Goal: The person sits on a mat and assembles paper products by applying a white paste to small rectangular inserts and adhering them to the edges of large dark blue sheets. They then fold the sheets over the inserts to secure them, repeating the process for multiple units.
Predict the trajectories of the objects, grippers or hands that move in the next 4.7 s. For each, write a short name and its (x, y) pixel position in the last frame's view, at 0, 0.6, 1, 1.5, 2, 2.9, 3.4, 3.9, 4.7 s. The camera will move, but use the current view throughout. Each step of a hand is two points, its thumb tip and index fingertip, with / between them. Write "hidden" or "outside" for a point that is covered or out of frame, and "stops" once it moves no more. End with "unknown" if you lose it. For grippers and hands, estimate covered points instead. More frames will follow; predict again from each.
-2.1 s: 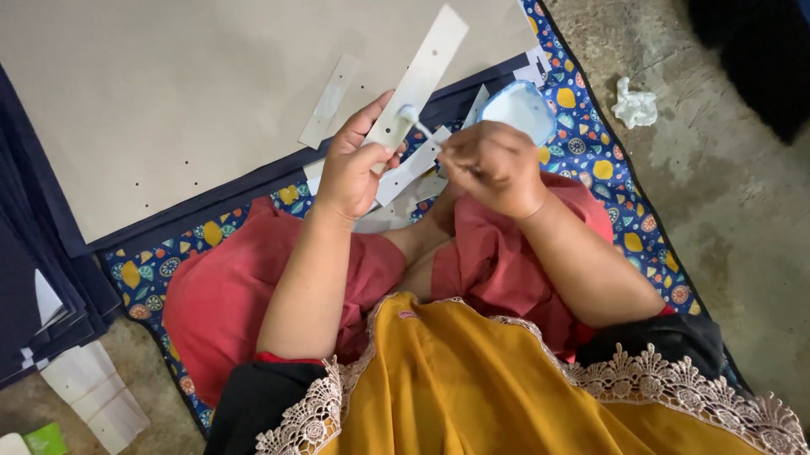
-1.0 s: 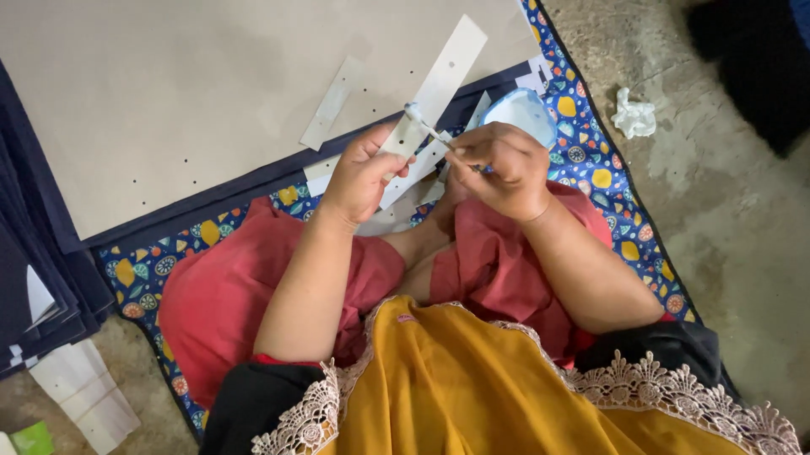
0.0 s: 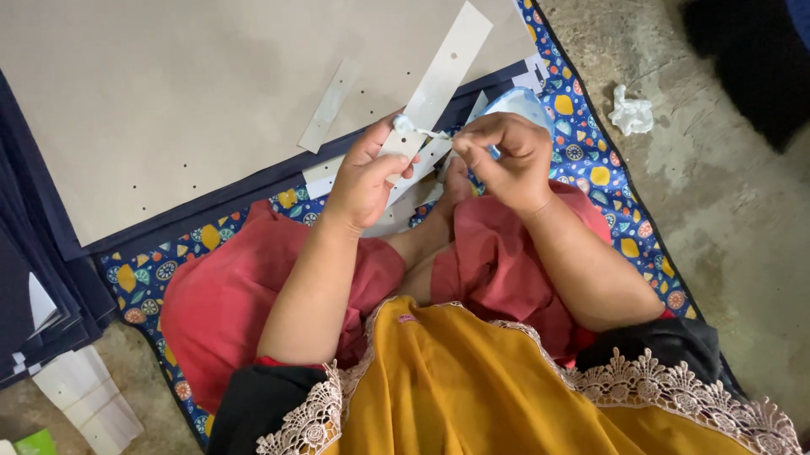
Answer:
white cardboard strip with two holes: (433, 88) (433, 94) (439, 101) (433, 94) (439, 113) (381, 128) (346, 108) (402, 91) (400, 111)
small glue brush: (428, 131) (476, 91) (464, 96) (472, 104) (503, 94) hidden hidden hidden hidden
left hand: (409, 160)/(411, 109) (402, 166)/(416, 119) (408, 171)/(423, 125) (404, 163)/(417, 117) (401, 166)/(414, 122) (351, 161)/(332, 95) (335, 138)/(269, 72) (356, 121)/(322, 77) (370, 122)/(338, 86)
right hand: (457, 142)/(466, 147) (517, 94)/(520, 108) (500, 105)/(505, 115) (510, 106)/(511, 114) (537, 94)/(535, 101) (427, 130)/(417, 86) (395, 104)/(385, 70) (438, 96)/(429, 71) (435, 110)/(425, 86)

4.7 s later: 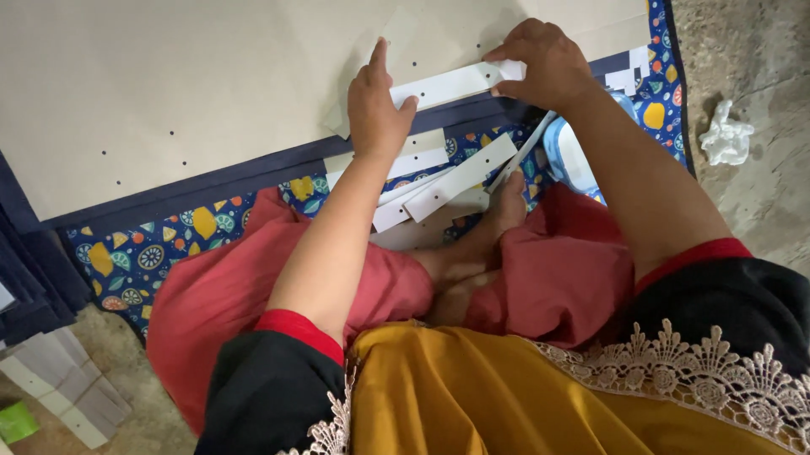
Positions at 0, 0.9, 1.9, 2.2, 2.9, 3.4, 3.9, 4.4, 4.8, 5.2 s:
left hand: (413, 95)/(380, 40) (411, 94)/(380, 39) (412, 95)/(381, 41) (411, 95)/(382, 41) (413, 95)/(383, 42) (412, 96)/(389, 43) (412, 106)/(432, 85) (413, 99)/(420, 88) (398, 99)/(381, 51) (397, 99)/(373, 43)
right hand: (497, 91)/(491, 55) (497, 93)/(490, 52) (502, 82)/(495, 65) (505, 89)/(493, 63) (500, 77)/(493, 69) (507, 90)/(494, 70) (494, 95)/(484, 83) (468, 106)/(451, 83) (461, 107)/(442, 80) (493, 101)/(471, 63)

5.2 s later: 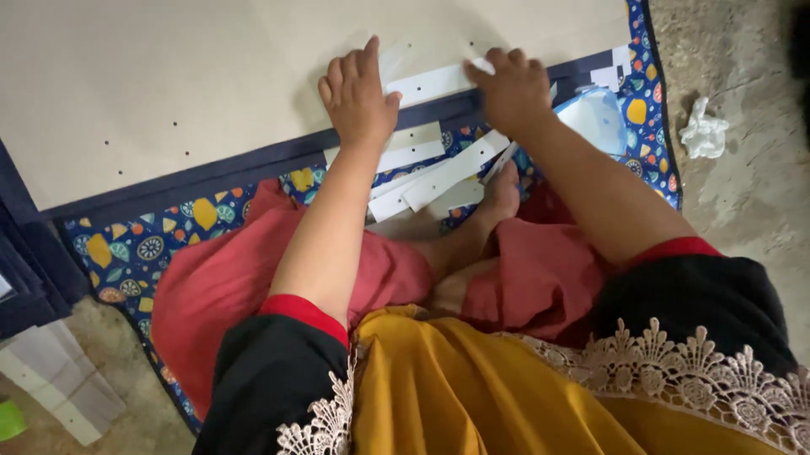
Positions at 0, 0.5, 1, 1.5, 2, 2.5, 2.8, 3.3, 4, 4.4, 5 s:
white cardboard strip with two holes: (390, 66) (390, 66) (376, 80) (141, 120) outside outside outside outside (13, 236) outside (1, 241)
left hand: (395, 99)/(374, 44) (398, 100)/(367, 38) (394, 95)/(355, 27) (303, 53)/outside (69, 130)/outside (80, 126)/(38, 99) (13, 137)/(35, 139) (47, 155)/(31, 158) (134, 167)/(101, 158) (127, 169)/(103, 164) (124, 171)/(110, 167)
right hand: (486, 101)/(465, 65) (445, 122)/(431, 94) (447, 116)/(438, 104) (329, 95)/(329, 42) (210, 116)/(170, 86) (27, 133)/outside (119, 173)/(64, 133) (172, 148)/(134, 120) (218, 163)/(187, 138) (220, 165)/(188, 135) (222, 154)/(212, 147)

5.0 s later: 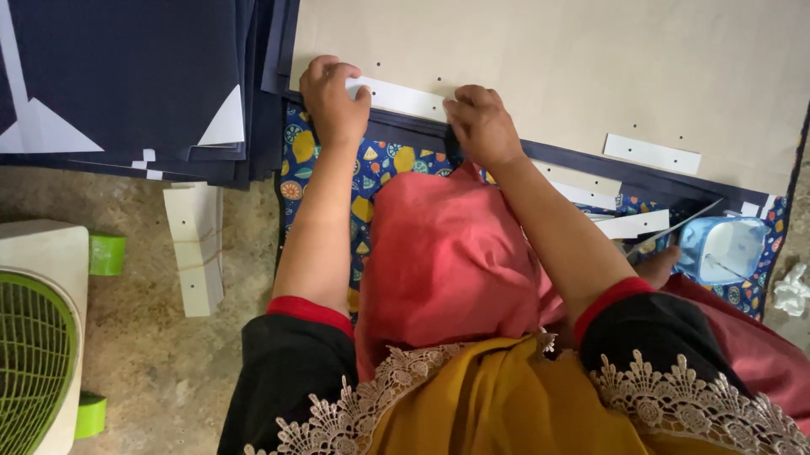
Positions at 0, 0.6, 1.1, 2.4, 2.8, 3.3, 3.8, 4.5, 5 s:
white cardboard strip with two holes: (397, 99) (397, 98) (397, 96) (399, 97) (395, 96) (397, 100) (411, 107) (449, 99) (449, 99)
large navy paper sheet with beige back: (557, 71) (557, 71) (557, 71) (557, 71) (557, 71) (557, 71) (557, 71) (557, 71) (633, 31)
left hand: (360, 86)/(358, 76) (357, 86)/(356, 75) (358, 84)/(355, 73) (392, 106)/(401, 82) (405, 124)/(403, 85) (408, 130)/(402, 85) (407, 145)/(421, 107) (436, 91)/(427, 68) (611, 185)/(637, 137)
right hand: (452, 114)/(446, 105) (451, 114)/(446, 105) (453, 109)/(447, 104) (456, 115)/(436, 94) (424, 126)/(417, 103) (431, 125)/(422, 100) (437, 151)/(440, 117) (758, 173)/(751, 160) (746, 170)/(749, 176)

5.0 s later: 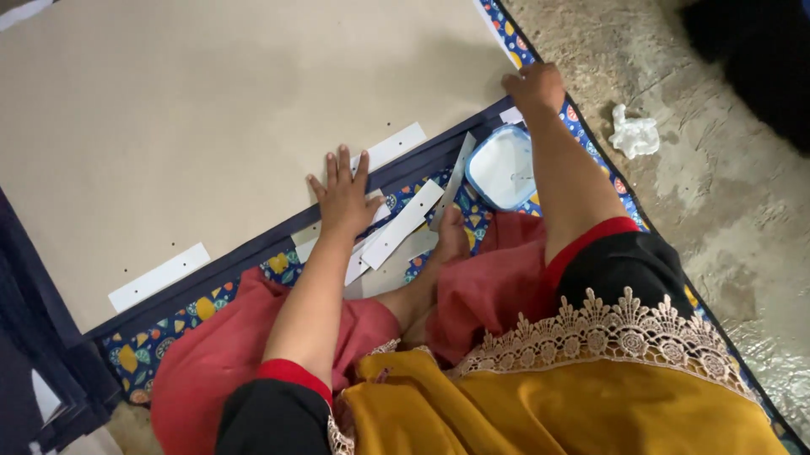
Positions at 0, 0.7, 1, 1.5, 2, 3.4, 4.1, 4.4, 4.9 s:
white cardboard strip with two holes: (385, 150) (385, 150) (351, 156) (293, 165) (230, 176) (142, 188) stops
white cardboard strip with two holes: (158, 278) (158, 278) (158, 278) (158, 278) (84, 92) hidden hidden hidden hidden
large navy paper sheet with beige back: (247, 120) (214, 124) (185, 134) (180, 151) (258, 93) (255, 144) (251, 151) (248, 149) (248, 143)
left hand: (383, 196)/(364, 151) (368, 178)/(349, 144) (363, 168)/(358, 145) (383, 175)/(373, 161) (304, 175)/(283, 169) (303, 206)/(274, 178) (306, 208)/(296, 181) stops
right hand: (504, 80)/(519, 78) (386, 114)/(387, 114) (365, 172)/(369, 168) (409, 121)/(401, 75) (329, 219)/(325, 171) (365, 159)/(345, 135) (359, 173)/(342, 150) (352, 188)/(340, 154) (332, 218)/(326, 169)

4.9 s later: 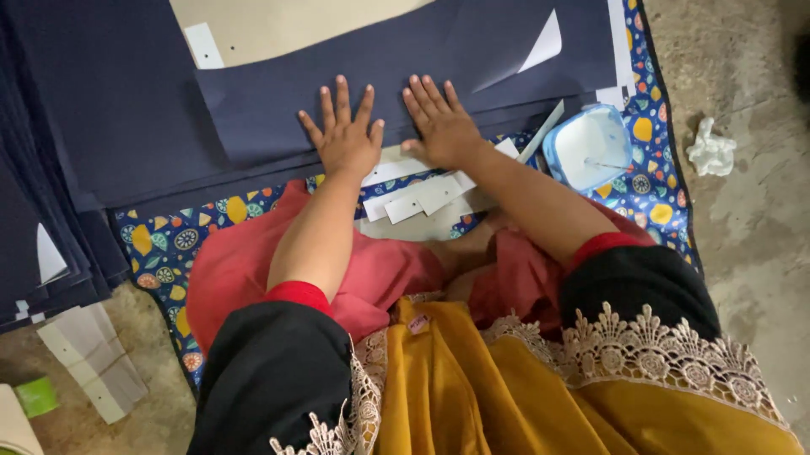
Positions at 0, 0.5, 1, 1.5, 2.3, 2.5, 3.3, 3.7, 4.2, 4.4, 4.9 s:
white cardboard strip with two holes: (204, 47) (204, 47) (204, 47) (204, 47) (204, 47) (204, 47) (204, 47) (204, 47) (288, 70) (314, 80) hidden
large navy paper sheet with beige back: (348, 30) (348, 34) (362, 31) (357, 29) (352, 28) (355, 31) (351, 35) (350, 31) outside outside (395, 6)
left hand: (380, 125)/(370, 89) (380, 125)/(371, 91) (363, 122)/(354, 88) (350, 118)/(342, 82) (236, 108)/(198, 87) (234, 104)/(195, 87) (302, 106)/(271, 76) (231, 110)/(193, 116) (337, 123)/(310, 106) (329, 106)/(283, 110) (305, 109)/(262, 95)
right hand: (402, 145)/(408, 91) (496, 77)/(535, 49) (400, 148)/(408, 93) (402, 146)/(407, 94) (395, 147)/(400, 95) (393, 154)/(401, 96) (425, 135)/(444, 82) (485, 93)/(523, 58) (394, 107)/(439, 99) (404, 122)/(449, 89) (553, 18)/outside

